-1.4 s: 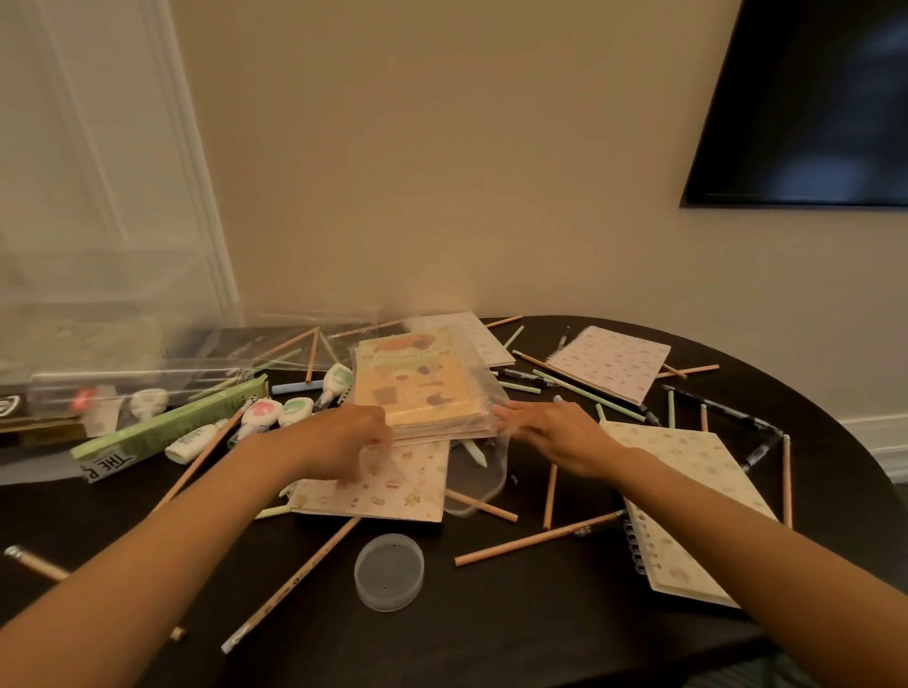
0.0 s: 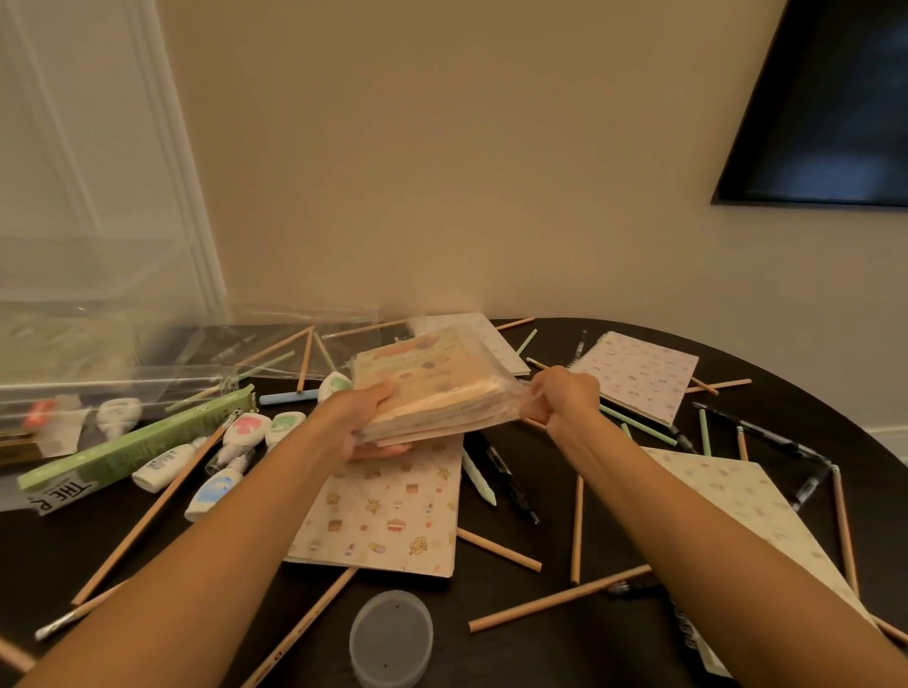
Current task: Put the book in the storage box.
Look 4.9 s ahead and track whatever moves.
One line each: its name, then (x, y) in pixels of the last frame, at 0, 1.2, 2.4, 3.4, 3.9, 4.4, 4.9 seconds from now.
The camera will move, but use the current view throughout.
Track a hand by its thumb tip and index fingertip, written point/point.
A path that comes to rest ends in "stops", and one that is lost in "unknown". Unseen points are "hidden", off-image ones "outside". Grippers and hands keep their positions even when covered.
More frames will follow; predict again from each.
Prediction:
orange notebooks in plastic wrap: (430, 383) (340, 250) (42, 261) (77, 340) (59, 329) stops
clear plastic bag: (305, 345) (305, 345) (305, 345) (305, 345) (305, 345) (304, 338) (348, 317)
left hand: (402, 384)/(394, 408) (291, 264)/(311, 284) (2, 227)/(40, 210) (29, 306)/(65, 276) (130, 203)/(149, 176) (322, 376)/(347, 335) (324, 328)/(352, 318)
right hand: (530, 397)/(536, 381) (396, 245)/(418, 254) (102, 208)/(107, 220) (116, 310)/(156, 311) (257, 231)/(254, 218) (392, 354)/(396, 355) (442, 329)/(466, 317)

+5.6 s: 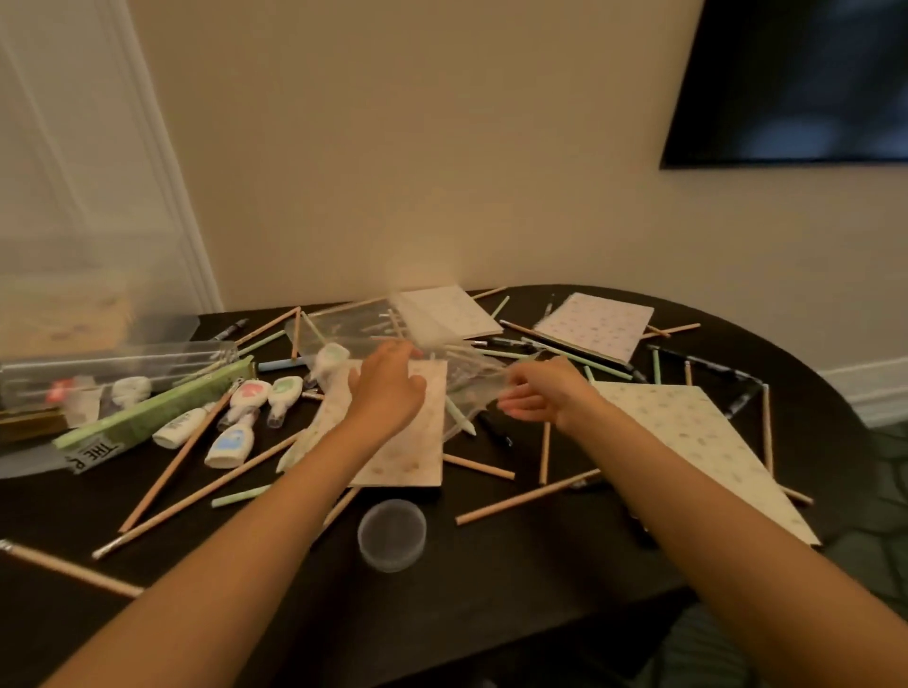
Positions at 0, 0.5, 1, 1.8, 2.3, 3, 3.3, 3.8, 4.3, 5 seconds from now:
clear plastic bag: (411, 362) (474, 367) (474, 367) (474, 367) (394, 374) (422, 337) (455, 364) (535, 345) (566, 373) (570, 427)
pale yellow patterned spiral notebook: (695, 447) (659, 459) (642, 401) (499, 315) (502, 336) (496, 354) (471, 355) (467, 310) (522, 322) (520, 376)
left hand: (411, 373)/(419, 350) (610, 406)/(583, 401) (631, 374)/(609, 349) (437, 307)/(436, 293) (382, 385)/(367, 356) (393, 356)/(393, 370) (428, 348)/(426, 359) (476, 335)/(469, 346) (514, 383)/(529, 372) (509, 431)/(493, 423)
right hand: (507, 384)/(503, 386) (723, 425)/(741, 404) (721, 387)/(715, 393) (600, 319)/(592, 317) (559, 334)/(554, 326) (573, 339)/(568, 332) (508, 357)/(505, 342) (501, 355)/(496, 341) (543, 366)/(544, 347) (597, 411)/(594, 428)

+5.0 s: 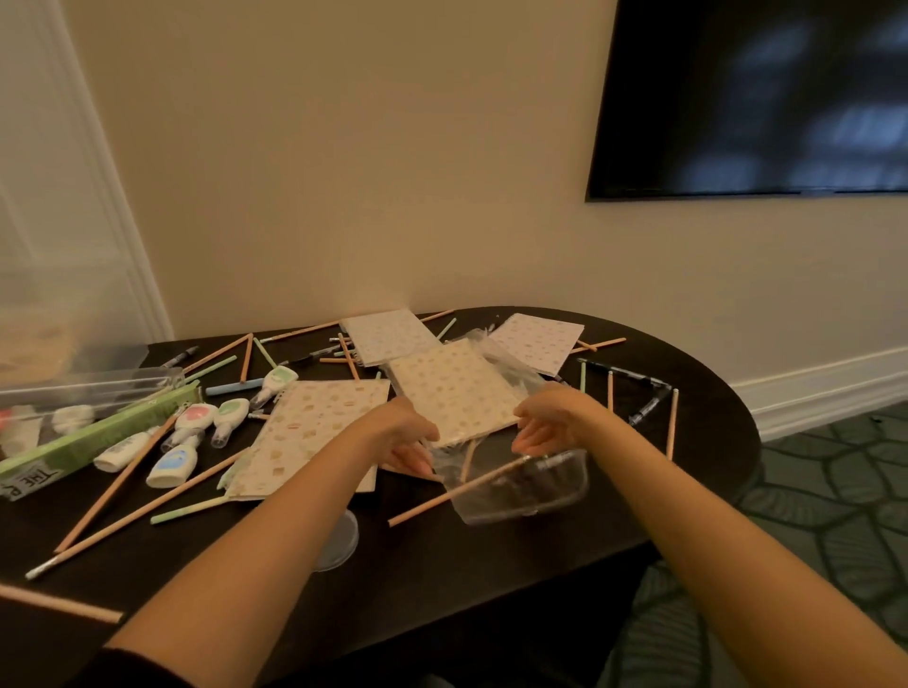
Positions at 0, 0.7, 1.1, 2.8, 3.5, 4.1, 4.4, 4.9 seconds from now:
clear plastic bag: (494, 433) (506, 419) (506, 419) (513, 397) (512, 388) (505, 410) (494, 421) (499, 425)
peach patterned spiral notebook: (309, 433) (320, 434) (320, 390) (580, 505) (595, 456) (514, 419) (495, 429) (459, 381)
left hand: (439, 439)/(428, 433) (294, 429)/(267, 417) (276, 385)/(255, 379) (467, 462)/(461, 442) (460, 415)/(462, 408) (471, 427)/(477, 413) (484, 436)/(488, 388) (487, 378)/(490, 368)
right hand: (517, 418)/(518, 433) (379, 425)/(388, 417) (368, 373)/(360, 369) (653, 484)/(631, 442) (677, 455)/(674, 425) (558, 441)/(578, 425) (531, 455)/(536, 422) (483, 408)/(492, 385)

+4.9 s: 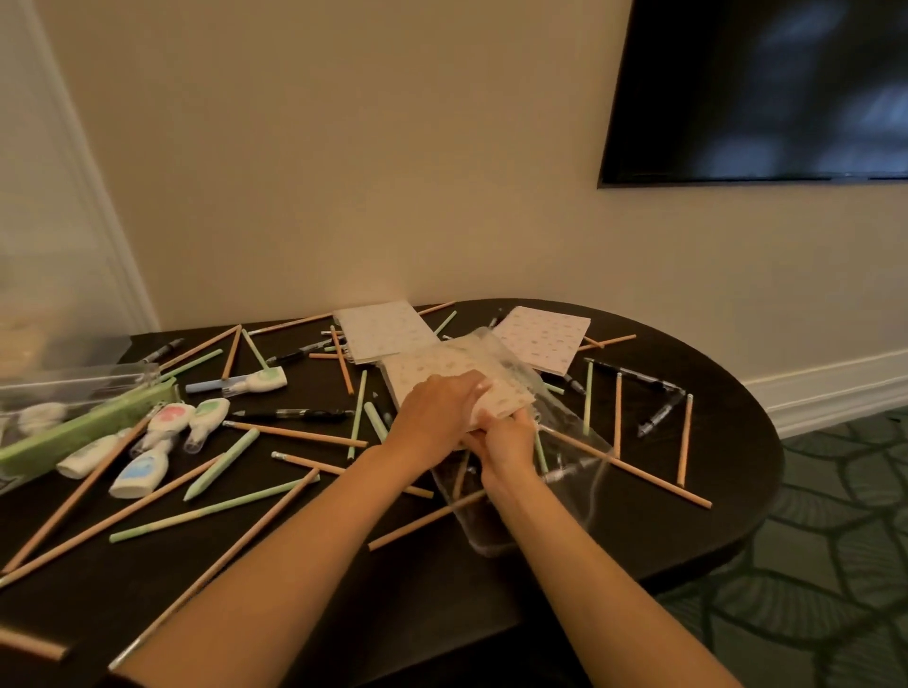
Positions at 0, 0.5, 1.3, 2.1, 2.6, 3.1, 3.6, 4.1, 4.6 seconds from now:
clear plastic bag: (497, 433) (480, 439) (485, 467) (485, 467) (485, 467) (485, 467) (485, 467) (484, 387) (485, 395)
pink patterned spiral notebook: (541, 338) (541, 338) (541, 338) (541, 312) (521, 270) (469, 351) (538, 381) (561, 480) (537, 428)
left hand: (482, 385)/(487, 373) (468, 405)/(462, 429) (488, 341)/(512, 340) (479, 332)/(490, 335) (475, 299)/(477, 298) (367, 323)/(386, 317) (420, 374)/(430, 377) (424, 405)/(423, 428) (443, 403)/(445, 402)
right hand: (479, 415)/(489, 389) (480, 451)/(474, 462) (583, 357)/(581, 360) (556, 332)/(554, 326) (524, 311)/(529, 295) (524, 345)/(515, 338) (597, 409)/(590, 399) (633, 474)/(607, 469) (610, 434)/(626, 424)

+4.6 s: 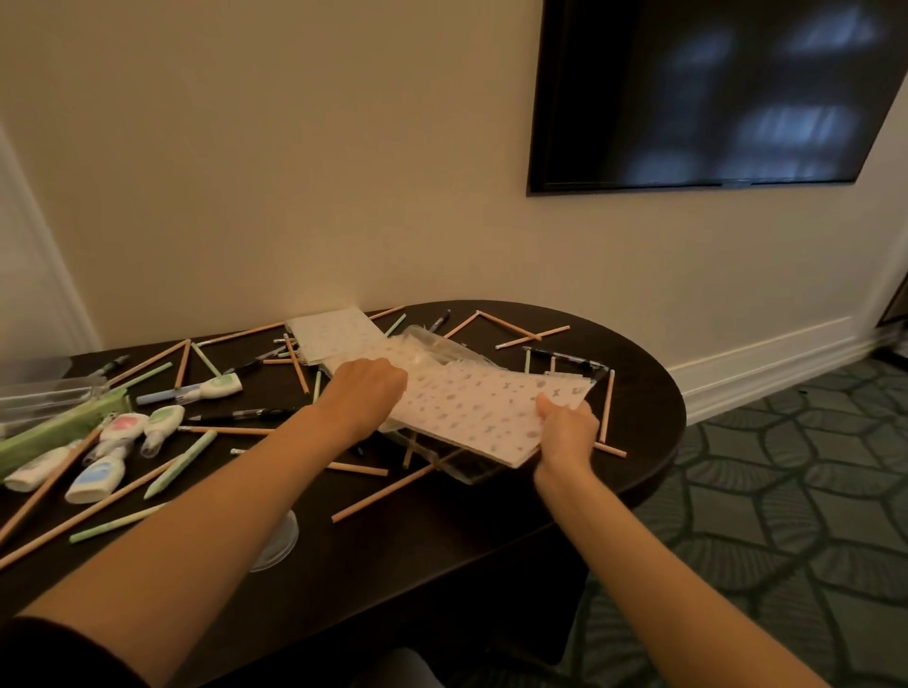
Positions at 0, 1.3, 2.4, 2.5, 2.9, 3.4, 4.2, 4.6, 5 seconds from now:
clear plastic bag: (433, 383) (436, 438) (443, 446) (443, 446) (443, 446) (443, 446) (443, 446) (398, 372) (407, 395)
pink patterned spiral notebook: (480, 407) (383, 368) (379, 377) stops
white patterned spiral notebook: (335, 333) (335, 333) (330, 330) (330, 330) (320, 286) (348, 310) (470, 338) (512, 417) (522, 410)
left hand: (391, 388)/(393, 386) (427, 372)/(441, 365) (302, 340)/(305, 346) (303, 339)/(298, 341) (306, 303)/(295, 297) (281, 300)/(285, 295) (335, 306)/(381, 337) (393, 427)/(391, 394) (392, 392)/(388, 393)
right hand: (536, 399)/(550, 391) (416, 409)/(423, 444) (371, 338)/(382, 338) (366, 338)/(381, 336) (378, 287)/(376, 294) (400, 302)/(393, 306) (532, 341)/(532, 331) (566, 394)/(559, 377) (587, 403)/(585, 388)

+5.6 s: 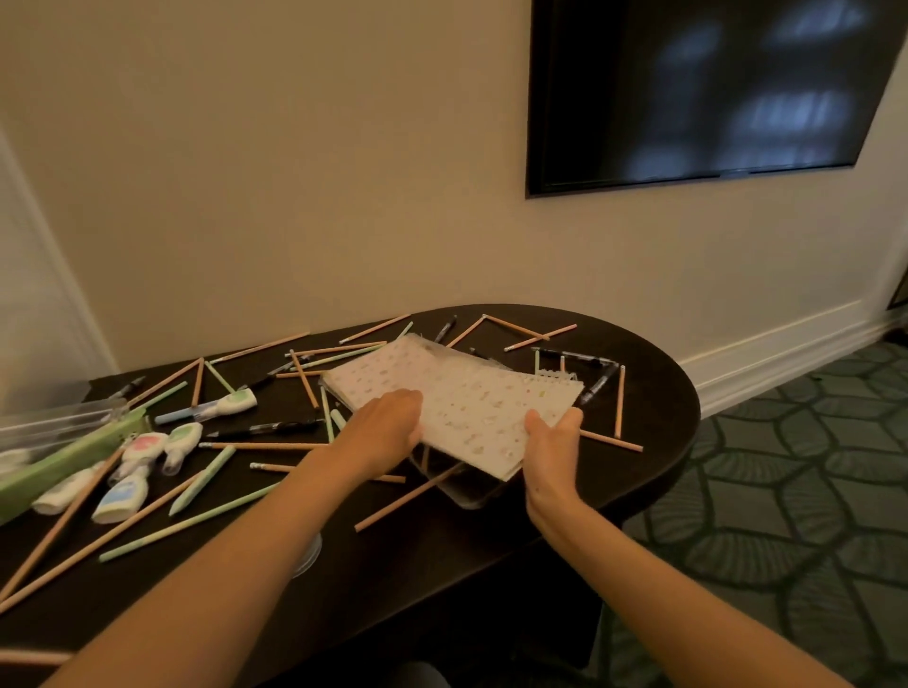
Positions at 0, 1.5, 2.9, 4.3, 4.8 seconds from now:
clear plastic bag: (426, 404) (436, 424) (429, 426) stops
white patterned spiral notebook: (480, 407) (384, 359) (374, 369) (366, 371) (367, 374)
left hand: (425, 418)/(423, 423) (427, 372)/(433, 361) (397, 390)/(400, 363) (396, 409)/(392, 371) (378, 416)/(401, 380)
right hand: (529, 414)/(546, 396) (430, 395)/(431, 371) (410, 391)/(411, 389) (427, 402)/(425, 408) (455, 405)/(455, 402)

